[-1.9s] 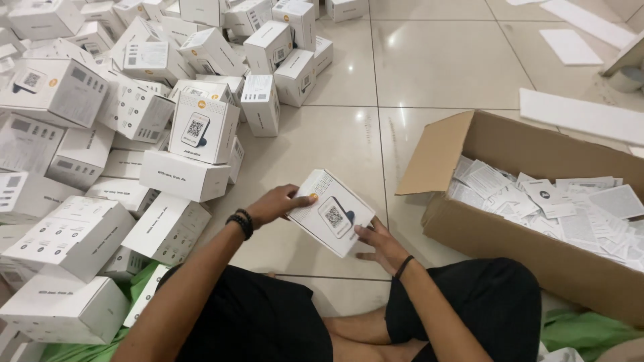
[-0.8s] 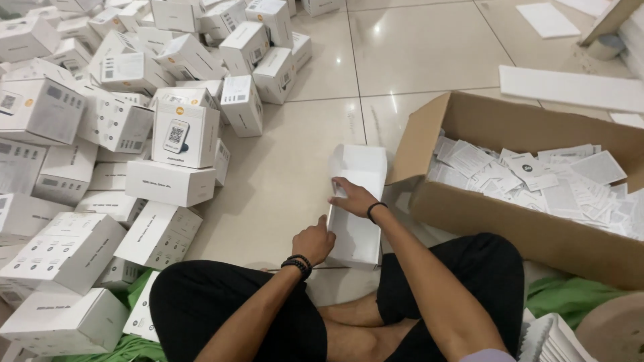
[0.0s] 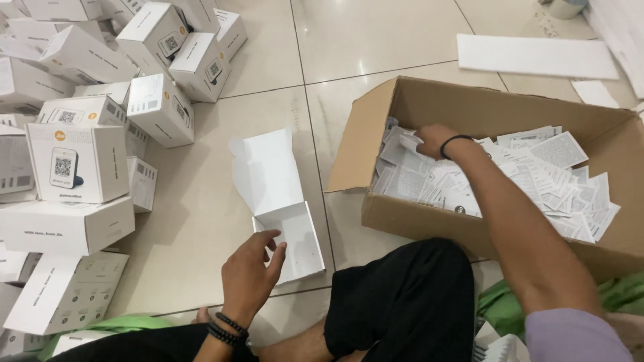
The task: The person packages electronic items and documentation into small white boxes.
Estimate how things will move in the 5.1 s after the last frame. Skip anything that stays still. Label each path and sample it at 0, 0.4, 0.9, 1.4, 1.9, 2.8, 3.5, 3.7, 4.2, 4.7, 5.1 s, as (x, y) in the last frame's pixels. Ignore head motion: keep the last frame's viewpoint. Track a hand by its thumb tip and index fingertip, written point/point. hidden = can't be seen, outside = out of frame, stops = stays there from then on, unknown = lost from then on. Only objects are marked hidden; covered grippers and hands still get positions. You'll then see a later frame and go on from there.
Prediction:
white Jio product box: (289, 241) (289, 241) (289, 241) (289, 241) (289, 241) (289, 241) (297, 258) (294, 246) (295, 249) (294, 256) (296, 256)
Jio paper leaflets: (404, 149) (417, 164) (296, 237) (289, 273) stops
white slotted cardboard insert: hidden hidden hidden hidden hidden outside (293, 220) (299, 226) (300, 225) (298, 242) (302, 236)
left hand: (284, 246)/(278, 234) (395, 191)/(375, 162) (260, 228)/(263, 221) (262, 269)/(258, 251) outside outside (268, 229)/(264, 207) (284, 226)/(287, 211) (285, 223)/(288, 203) (285, 235)/(285, 225) (279, 231)/(280, 226)
right hand: (417, 150)/(419, 145) (435, 146)/(437, 143) (300, 225)/(291, 216) (325, 220)/(315, 205) outside outside (313, 275)/(324, 253) (314, 287)/(314, 267) (321, 282)/(322, 277) stops

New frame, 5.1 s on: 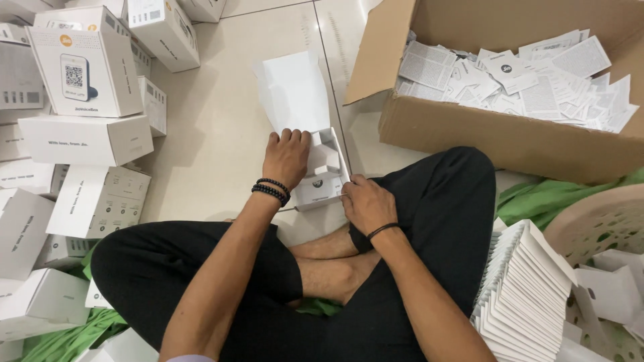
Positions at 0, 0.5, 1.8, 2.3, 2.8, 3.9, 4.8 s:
white Jio product box: (320, 171) (317, 174) (303, 178) (303, 178) (303, 178) (309, 173) (301, 174)
white slotted cardboard insert: (322, 158) (323, 166) (284, 183) (284, 183) hidden hidden hidden
white folded cardboard tray: hidden hidden outside (208, 174) (309, 165) (306, 169) (299, 165)
left hand: (300, 150)/(301, 144) (303, 159)/(299, 154) outside (210, 228)/(133, 185) (288, 179)/(269, 132) (294, 192)/(273, 152) (304, 173)/(275, 123)
right hand: (344, 197)/(346, 194) (348, 195)/(348, 191) (77, 361)/(69, 348) (279, 146)/(281, 139) (345, 161)/(345, 161) (337, 169)/(343, 165) (325, 178)/(341, 149)

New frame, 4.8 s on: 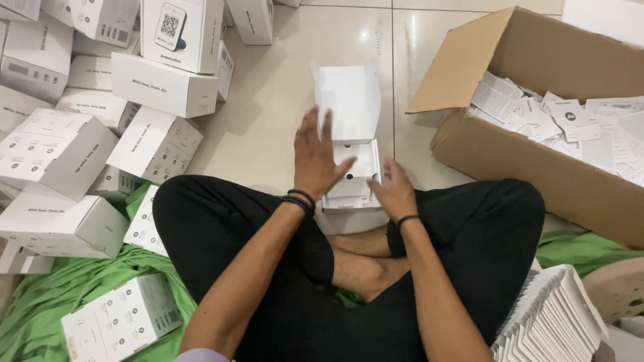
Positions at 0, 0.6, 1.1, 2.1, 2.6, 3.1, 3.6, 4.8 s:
white Jio product box: (350, 171) (359, 144) (363, 173) (377, 145) (383, 107) hidden hidden hidden
white Jio product box: (164, 85) (164, 85) (164, 85) (164, 85) (167, 72) (193, 110) (328, 186) (348, 186)
left hand: (351, 171)/(339, 117) (306, 106)/(326, 97) (352, 164)/(338, 148) (348, 176)/(340, 131) (205, 61)/(144, 94) (183, 113)/(135, 125) (291, 146)/(290, 135) (365, 118)/(358, 73)
right hand: (369, 180)/(389, 157) (432, 107)/(378, 109) (373, 165)/(389, 143) (389, 173)/(407, 135) (360, 154)/(374, 137) (316, 170)/(329, 135) (379, 175)/(363, 165) (379, 172)/(389, 154)

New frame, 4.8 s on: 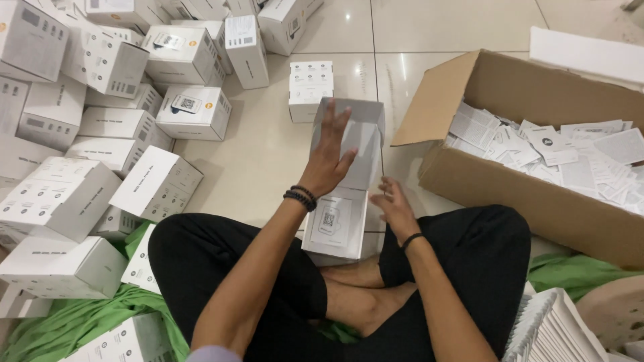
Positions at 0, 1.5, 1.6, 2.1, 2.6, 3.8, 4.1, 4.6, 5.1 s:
white Jio product box: (337, 213) (372, 192) (378, 182) stops
white Jio product box: (311, 88) (267, 135) (250, 141) (230, 141) stops
QR code paper leaflets: (331, 220) (331, 220) (331, 220) (364, 198) (379, 194) stops
left hand: (353, 148)/(342, 109) (287, 139)/(275, 125) (277, 154)/(280, 129) (286, 162)/(285, 136) (364, 204)/(364, 204) (389, 155)/(382, 142) (392, 175)/(391, 164) (375, 191)/(374, 184) (376, 208)/(371, 190)
right hand: (372, 197)/(382, 179) (392, 183)/(404, 156) (378, 185)/(380, 164) (364, 211)/(367, 182) (382, 200)/(394, 173) (454, 119)/(455, 115) (458, 103)/(459, 99) (455, 121)/(465, 113) (503, 90)/(508, 82)

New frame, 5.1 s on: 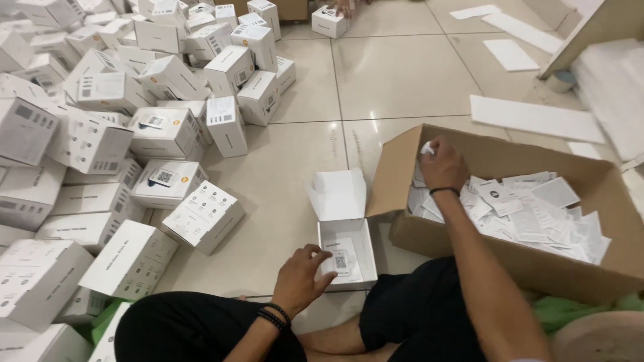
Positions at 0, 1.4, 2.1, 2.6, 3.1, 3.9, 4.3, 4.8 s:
white Jio product box: (345, 249) (345, 249) (331, 260) (334, 251) (333, 251) (329, 251) stops
white slotted cardboard insert: hidden outside (303, 249) (319, 241) (315, 244) (261, 278) (211, 309) hidden
white folded cardboard tray: hidden outside hidden hidden hidden outside outside (313, 246)
left hand: (334, 273)/(328, 256) outside (292, 273)/(294, 258) (312, 272)/(306, 257) (313, 282)/(308, 265) outside outside (265, 278)/(238, 245)
right hand: (427, 156)/(431, 149) outside (315, 238)/(306, 222) (333, 232)/(321, 220) (325, 237)/(317, 229) outside outside (335, 231)/(335, 206)

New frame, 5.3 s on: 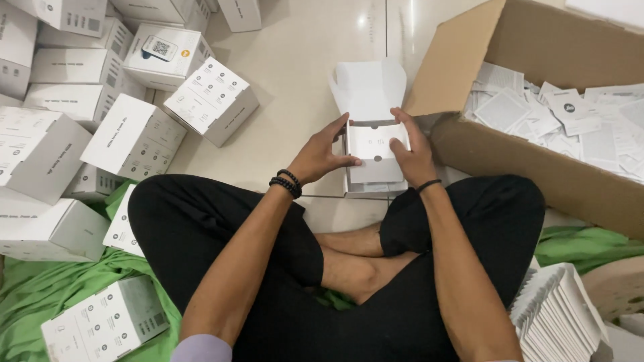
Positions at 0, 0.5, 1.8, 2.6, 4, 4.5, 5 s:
white Jio product box: (374, 163) (362, 165) (353, 140) (356, 143) (371, 112) hidden hidden
white Jio product box: (211, 101) (211, 101) (211, 101) (211, 101) (217, 84) (316, 143) (334, 145)
white folded cardboard tray: (375, 151) (363, 156) (346, 161) hidden hidden hidden hidden
left hand: (361, 164)/(345, 112) (348, 172)/(336, 125) (293, 103)/(319, 102) (340, 140)/(324, 133) (251, 117)/(234, 59) (301, 146)/(291, 110) (302, 128)/(303, 108)
right hand: (392, 143)/(392, 112) (381, 152)/(388, 121) (425, 104)/(386, 103) (378, 142)/(388, 128) (355, 176)/(354, 160) (341, 121)/(353, 116) (368, 155)/(363, 145)

